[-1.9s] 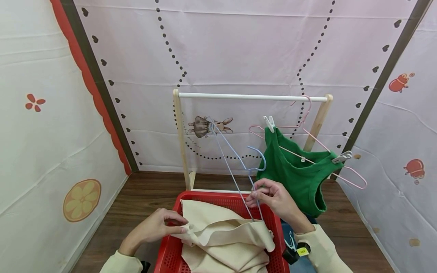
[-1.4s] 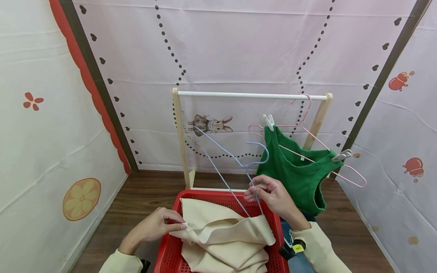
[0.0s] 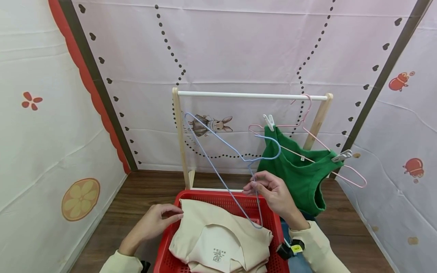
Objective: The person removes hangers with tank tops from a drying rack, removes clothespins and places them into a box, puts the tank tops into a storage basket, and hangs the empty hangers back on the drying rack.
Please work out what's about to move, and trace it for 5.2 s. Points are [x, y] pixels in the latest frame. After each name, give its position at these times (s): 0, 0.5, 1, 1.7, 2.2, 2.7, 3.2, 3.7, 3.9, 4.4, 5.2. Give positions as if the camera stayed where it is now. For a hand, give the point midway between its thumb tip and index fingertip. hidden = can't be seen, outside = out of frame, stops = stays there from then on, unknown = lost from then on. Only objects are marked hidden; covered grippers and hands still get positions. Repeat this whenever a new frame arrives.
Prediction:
blue wire hanger: [235, 164] [234, 168] [235, 170] [230, 168] [228, 162] [223, 157] [220, 151] [220, 146] [220, 143] [219, 140] [215, 143]
left hand: [175, 213] [172, 207] [170, 203] [172, 206] stops
right hand: [242, 182] [240, 184] [236, 185] [228, 181] [222, 172] [216, 162] [214, 153] [213, 142] [214, 139] [211, 133] [207, 137]

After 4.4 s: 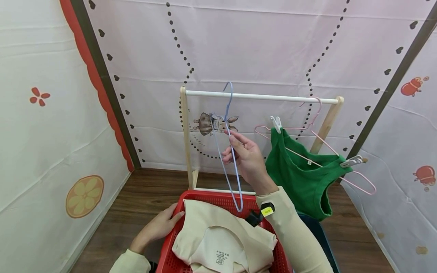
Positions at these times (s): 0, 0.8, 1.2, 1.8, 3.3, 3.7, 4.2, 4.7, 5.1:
blue wire hanger: [226, 141] [221, 144] [221, 144] [225, 144] [238, 143] stops
right hand: [219, 134] [214, 137] [214, 138] [222, 146] [258, 154] [271, 155] [288, 156] [305, 155] [317, 154]

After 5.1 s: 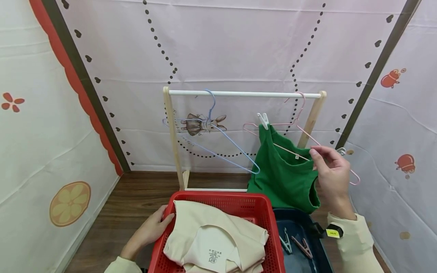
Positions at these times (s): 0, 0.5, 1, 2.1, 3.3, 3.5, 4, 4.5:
light gray clothespin: [340, 152] [340, 152] [340, 152] [334, 154] [327, 159] stops
right hand: [302, 149] [321, 147] [336, 148] [319, 158] [307, 168] stops

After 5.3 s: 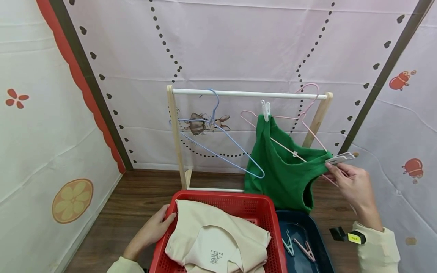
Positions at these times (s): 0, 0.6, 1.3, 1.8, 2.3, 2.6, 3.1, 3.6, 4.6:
pink wire hanger: [299, 134] [302, 135] [302, 135] [303, 133] [302, 132] [300, 133] [295, 135] [291, 136] [287, 136]
green tank top: [283, 171] [284, 173] [285, 174] [284, 174] [282, 174] [281, 175] [276, 176] [272, 178] [264, 182]
white clothespin: [266, 111] [263, 112] [261, 112] [260, 107] [258, 103] [254, 106] [247, 108] [241, 108] [233, 103]
light gray clothespin: [339, 159] [345, 162] [352, 166] [356, 166] [358, 166] [356, 167] [351, 168] [348, 169] [352, 176]
right hand: [316, 168] [319, 171] [324, 174] [327, 175] [327, 174] [326, 175] [319, 178] [317, 181] [322, 186]

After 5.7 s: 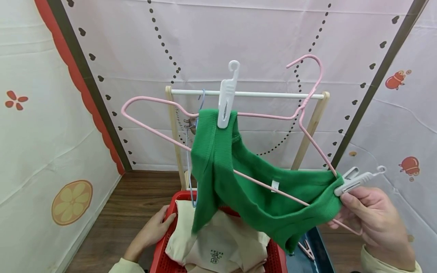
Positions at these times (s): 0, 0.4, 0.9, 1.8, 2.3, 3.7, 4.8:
pink wire hanger: [285, 140] [276, 144] [268, 147] [259, 168] [258, 182] [247, 218] [243, 204]
green tank top: [253, 193] [246, 207] [242, 212] [238, 227] [238, 235] [235, 243] [233, 243]
white clothespin: [227, 98] [218, 109] [213, 118] [208, 148] [207, 164] [199, 216] [205, 193]
light gray clothespin: [356, 180] [346, 183] [333, 184] [319, 196] [317, 206] [307, 225] [289, 213]
right hand: [327, 194] [318, 197] [306, 198] [295, 209] [294, 219] [290, 239] [274, 225]

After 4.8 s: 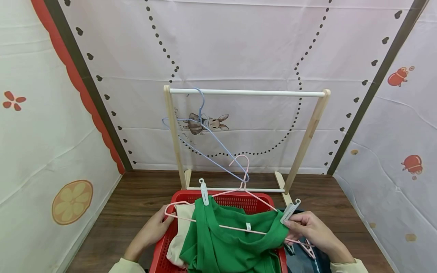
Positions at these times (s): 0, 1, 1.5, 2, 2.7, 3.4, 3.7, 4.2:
pink wire hanger: [243, 203] [241, 197] [237, 198] stops
white clothespin: [204, 193] [204, 183] [202, 186] stops
light gray clothespin: [290, 212] [280, 209] [274, 208] stops
left hand: [167, 209] [168, 209] [168, 209] [168, 209] [166, 207] [167, 192] [178, 187] [187, 183]
right hand: [274, 225] [265, 220] [259, 219] stops

